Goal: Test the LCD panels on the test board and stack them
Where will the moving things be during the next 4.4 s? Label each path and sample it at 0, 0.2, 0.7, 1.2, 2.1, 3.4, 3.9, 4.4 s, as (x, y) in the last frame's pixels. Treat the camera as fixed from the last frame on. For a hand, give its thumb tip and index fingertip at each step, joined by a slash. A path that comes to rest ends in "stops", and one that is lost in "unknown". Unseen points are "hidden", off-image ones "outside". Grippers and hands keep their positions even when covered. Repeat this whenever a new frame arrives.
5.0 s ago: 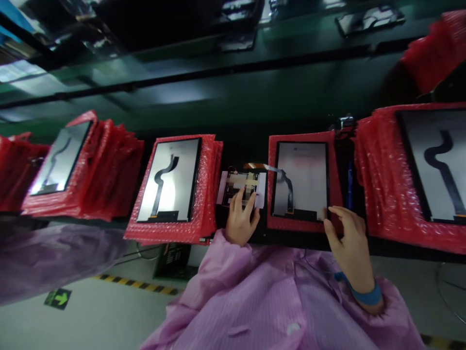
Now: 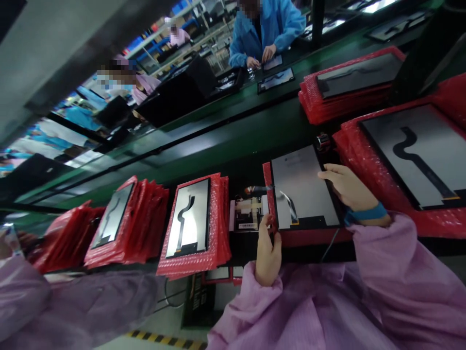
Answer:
stack of panels in red bubble wrap: (352, 86) (352, 86) (352, 86) (352, 86) (338, 91) (323, 48) (441, 167) (407, 167)
LCD panel with flex cable: (358, 75) (358, 75) (358, 75) (358, 75) (338, 81) (311, 48) (386, 143) (421, 140)
left hand: (275, 232)/(268, 214) (278, 233)/(277, 217) (276, 230)/(278, 219) (283, 117)/(287, 117) (295, 108)/(296, 110) (235, 70)/(256, 67) unknown
right hand: (315, 168)/(328, 177) (309, 176)/(318, 184) (306, 203)/(303, 203) (307, 175)/(304, 178) (306, 144)/(302, 143) (329, 81)/(335, 73) outside outside

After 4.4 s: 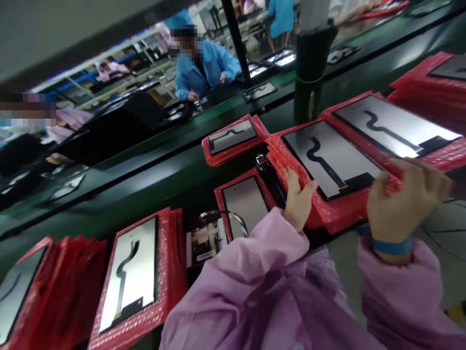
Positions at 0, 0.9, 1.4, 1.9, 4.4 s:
LCD panel with flex cable: (246, 207) (238, 209) (196, 221) (198, 222) (227, 203)
stack of panels in red bubble wrap: (286, 180) (267, 184) stops
right hand: (378, 177)/(382, 161) (262, 229)/(262, 215) (192, 276)/(183, 256) (211, 243)/(217, 221) (222, 158)/(232, 155)

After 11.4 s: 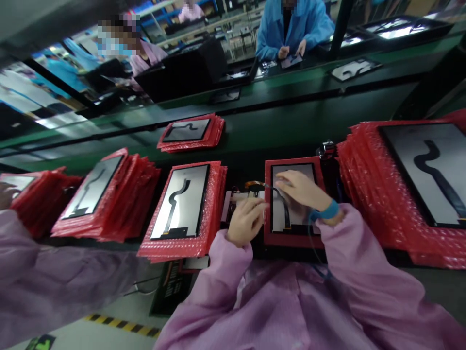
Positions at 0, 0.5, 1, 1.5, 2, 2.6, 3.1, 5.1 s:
LCD panel with flex cable: (295, 198) (295, 198) (295, 198) (295, 198) (294, 194) (297, 194) (277, 198) (173, 201)
red bubble-wrap sleeve: (296, 201) (296, 201) (296, 201) (296, 201) (294, 195) (295, 195) (276, 198) (174, 206)
left hand: (261, 210)/(270, 203) (261, 193)/(260, 198) (263, 193)/(263, 198) (261, 190)/(262, 195) (292, 230)/(291, 209) (288, 232)/(264, 203) (247, 215)/(244, 216) (134, 226)/(157, 231)
right hand: (279, 184)/(277, 181) (269, 194)/(269, 197) (269, 196)/(270, 197) (265, 193)/(269, 196) (309, 163)/(305, 156) (329, 144)/(318, 147) (329, 146)/(319, 141) (185, 240)/(212, 211)

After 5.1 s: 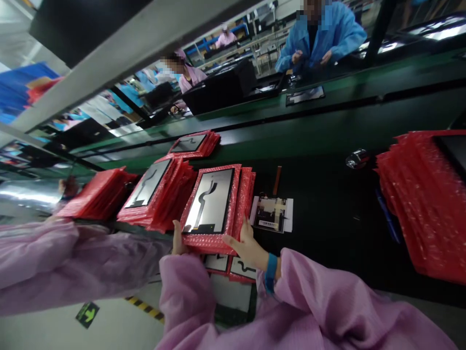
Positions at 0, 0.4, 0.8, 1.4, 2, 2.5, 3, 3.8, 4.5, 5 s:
LCD panel with flex cable: (455, 156) (455, 156) (455, 156) (455, 156) (455, 156) (455, 156) outside outside (342, 209) (341, 208)
red bubble-wrap sleeve: (446, 170) (446, 170) (446, 170) (446, 170) (446, 170) outside outside outside (320, 214) (326, 212)
left hand: (177, 220)/(192, 227) (180, 211)/(192, 216) unknown
right hand: (219, 238)/(240, 214) (221, 222)/(234, 205) (216, 226)/(234, 206) (311, 245)/(300, 232) outside outside outside outside (399, 262)/(402, 237) (363, 232)/(363, 213)

